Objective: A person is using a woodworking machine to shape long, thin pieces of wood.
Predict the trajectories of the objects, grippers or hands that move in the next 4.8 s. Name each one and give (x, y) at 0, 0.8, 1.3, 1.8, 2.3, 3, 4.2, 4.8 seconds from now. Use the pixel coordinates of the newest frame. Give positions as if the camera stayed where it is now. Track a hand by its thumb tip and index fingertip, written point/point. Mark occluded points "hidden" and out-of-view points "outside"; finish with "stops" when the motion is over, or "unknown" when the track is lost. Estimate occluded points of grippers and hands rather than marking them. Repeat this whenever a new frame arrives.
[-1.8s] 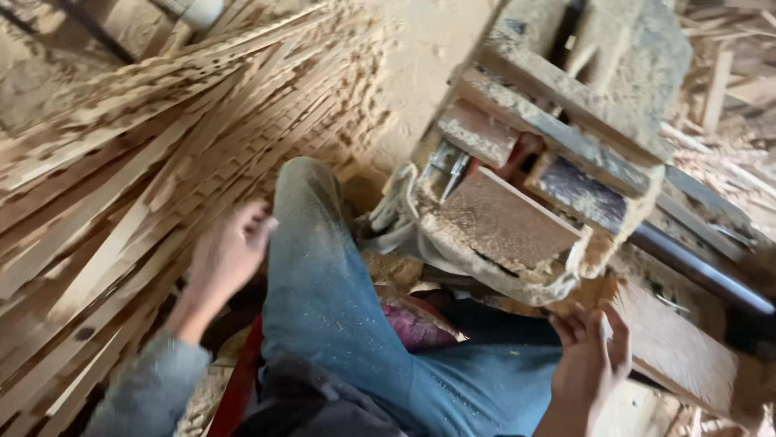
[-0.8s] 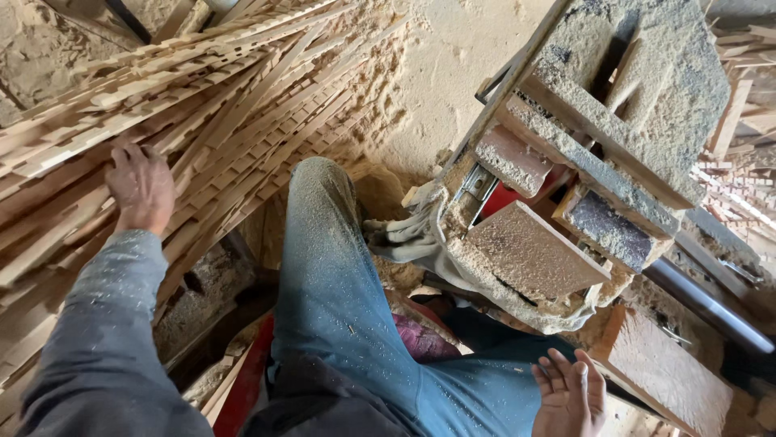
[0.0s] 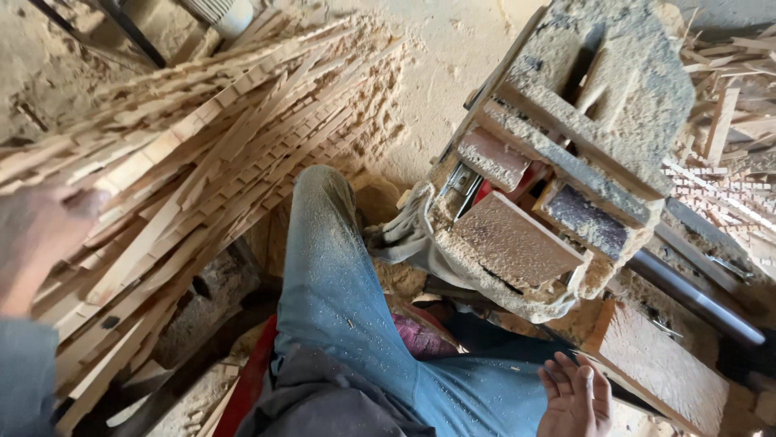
notched wooden strip: (249, 83) (750, 271) (742, 323) (678, 319) outside (576, 223) (604, 191) (472, 139)
notched wooden strip: (164, 146) (382, 172) (455, 159) (422, 174) (396, 268) (450, 352) (507, 363) (507, 363)
left hand: (104, 189)/(81, 187) (252, 127)/(245, 119) (333, 129)/(369, 120) (356, 177)/(376, 162) (374, 264)/(375, 287) (481, 365)/(504, 334) (489, 201)/(501, 185) (454, 136)/(473, 126)
right hand: (588, 367)/(579, 357) outside (737, 321)/(770, 295) (682, 340)/(712, 379) outside (612, 296)/(622, 283) (615, 222)/(587, 203) (642, 230)/(650, 229)

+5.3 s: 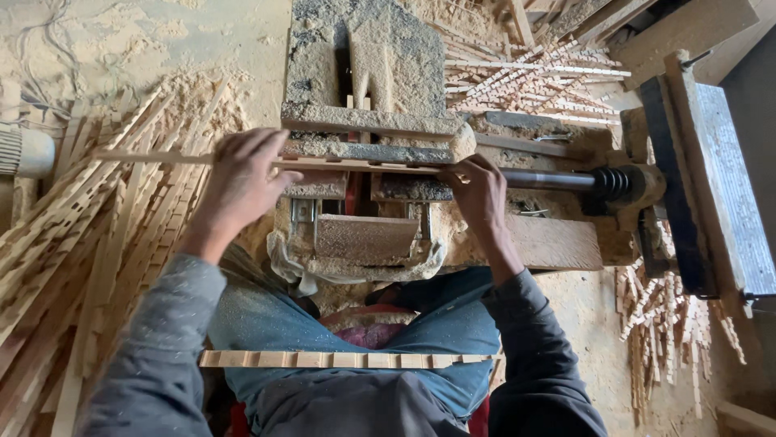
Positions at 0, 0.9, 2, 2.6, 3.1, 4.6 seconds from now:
notched wooden strip: (279, 164) (303, 168) (402, 167) (437, 170) (433, 190) (210, 144)
sliding wooden saw carriage with fence: (364, 152) (362, 157) (365, 150) (368, 150) (364, 150) (358, 136)
left hand: (289, 171)/(290, 134) (316, 175)/(302, 144) (312, 157)/(302, 142) (312, 157)/(304, 142) (261, 125)/(246, 104) (311, 149)/(309, 130)
right hand: (438, 173)/(447, 174) (444, 186)/(473, 184) (501, 181)/(547, 160) (544, 176)/(583, 159) (549, 236)/(551, 240) (396, 152)/(405, 152)

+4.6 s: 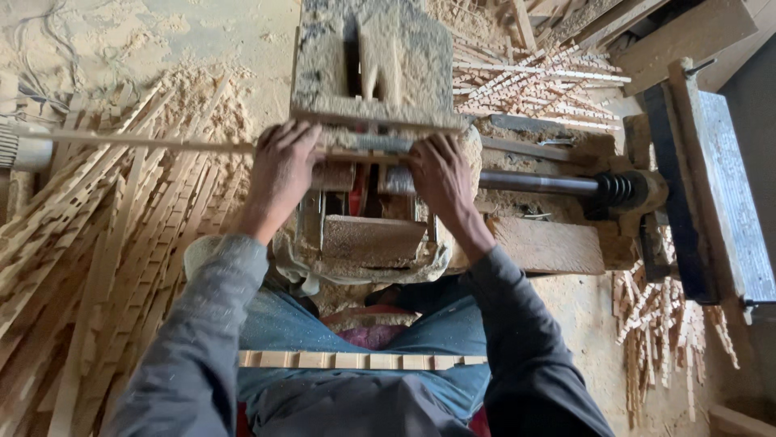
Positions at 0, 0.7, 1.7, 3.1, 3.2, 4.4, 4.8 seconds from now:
notched wooden strip: (218, 147) (265, 159) (349, 169) (659, 109) (658, 75) hidden hidden
notched wooden strip: (352, 361) (352, 361) (352, 361) (352, 361) (352, 361) (241, 291) (228, 188)
left hand: (319, 152)/(318, 133) (327, 162)/(317, 145) (321, 161)/(318, 146) (208, 189)/(186, 155) (221, 210)/(193, 173) (301, 297)/(305, 285) (256, 192)/(271, 188)
right hand: (405, 158)/(415, 158) (426, 174)/(450, 171) (470, 180)/(513, 161) (664, 163)/(622, 160) (663, 149)/(662, 152) (440, 283)/(445, 271) (457, 195)/(466, 180)

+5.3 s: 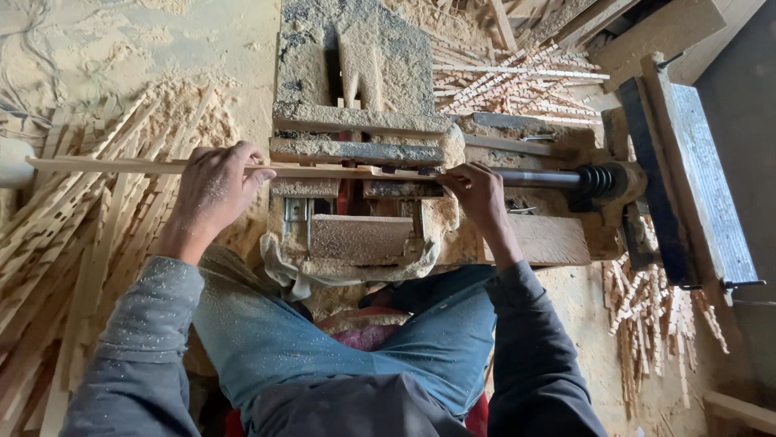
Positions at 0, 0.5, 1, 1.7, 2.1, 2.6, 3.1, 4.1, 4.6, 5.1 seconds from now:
notched wooden strip: (230, 169) (209, 169) (205, 147) (164, 137) (115, 177) (130, 172) (185, 169) (250, 174) (197, 164) (200, 161)
sliding wooden saw carriage with fence: (355, 151) (355, 151) (355, 134) (358, 125) (356, 129) (357, 124) (355, 129) (353, 156) (348, 155) (347, 154)
left hand: (271, 174)/(261, 158) (228, 185)/(239, 167) (231, 160)/(231, 138) (233, 145)/(232, 127) (184, 189)/(185, 159) (188, 190)/(190, 160) (270, 180)/(269, 166) (307, 175)/(297, 161) (257, 170)/(242, 167) (292, 168)/(281, 144)
right hand: (437, 179)/(445, 175) (416, 172)/(415, 170) (414, 152)/(416, 153) (415, 145)/(412, 145) (424, 167)/(419, 155) (622, 63)/(650, 52) (426, 145)/(425, 125) (395, 177)/(417, 151) (376, 166)/(414, 149) (368, 172)/(408, 151)

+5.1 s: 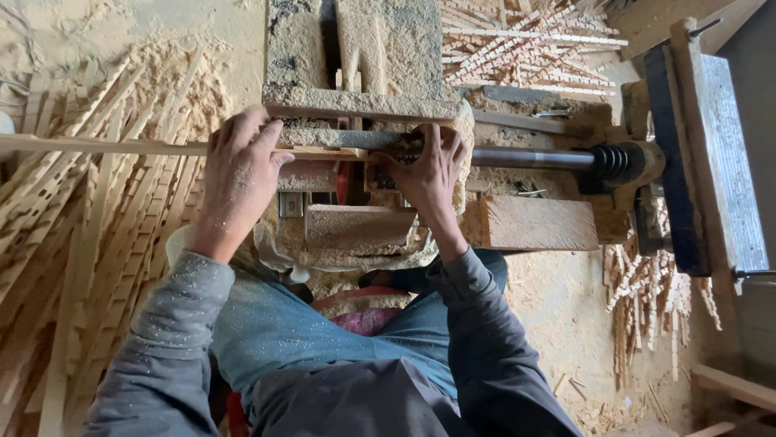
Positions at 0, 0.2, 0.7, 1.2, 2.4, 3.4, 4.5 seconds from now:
notched wooden strip: (188, 148) (176, 139) (174, 150) (217, 154) (285, 135) (350, 128) (412, 126)
sliding wooden saw carriage with fence: (352, 138) (352, 129) (354, 137) (353, 141) (358, 127) (360, 113) (361, 102)
left hand: (292, 153)/(278, 126) (293, 141)/(285, 121) (292, 155)/(290, 130) (303, 157)/(293, 129) (301, 130)/(299, 123) (298, 117)/(299, 112) (321, 110)/(302, 94)
right hand: (375, 158)/(419, 134) (379, 145)/(421, 127) (371, 151)/(370, 137) (389, 159)/(389, 155) (412, 158)/(440, 149) (458, 147)/(511, 121) (529, 147)/(549, 143)

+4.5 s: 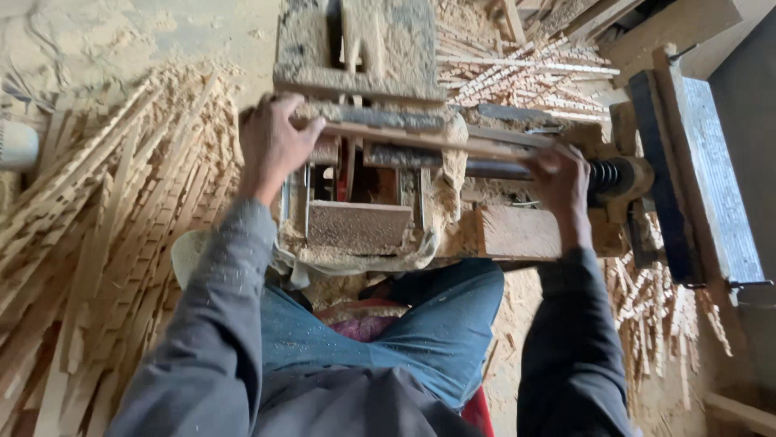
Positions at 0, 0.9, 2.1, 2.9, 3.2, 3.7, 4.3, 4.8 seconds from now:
notched wooden strip: (406, 138) (197, 158) (214, 150) (216, 136) (249, 155) (279, 153) (339, 158) (391, 162)
sliding wooden saw carriage with fence: (359, 117) (356, 143) (354, 141) (352, 127) (348, 145) (351, 141) stops
left hand: (322, 123)/(306, 109) (190, 170)/(209, 148) (314, 157)/(304, 134) (306, 147)/(302, 137) (313, 158)/(302, 133) (315, 151)/(302, 132) (318, 150)/(306, 131) (311, 148)/(306, 134)
right hand: (516, 158)/(535, 155) (446, 169)/(447, 163) (375, 159)/(379, 157) (365, 149)/(379, 141) (390, 164)/(413, 159) (414, 160)/(433, 158) (446, 165)/(488, 144) (484, 166)/(529, 148)

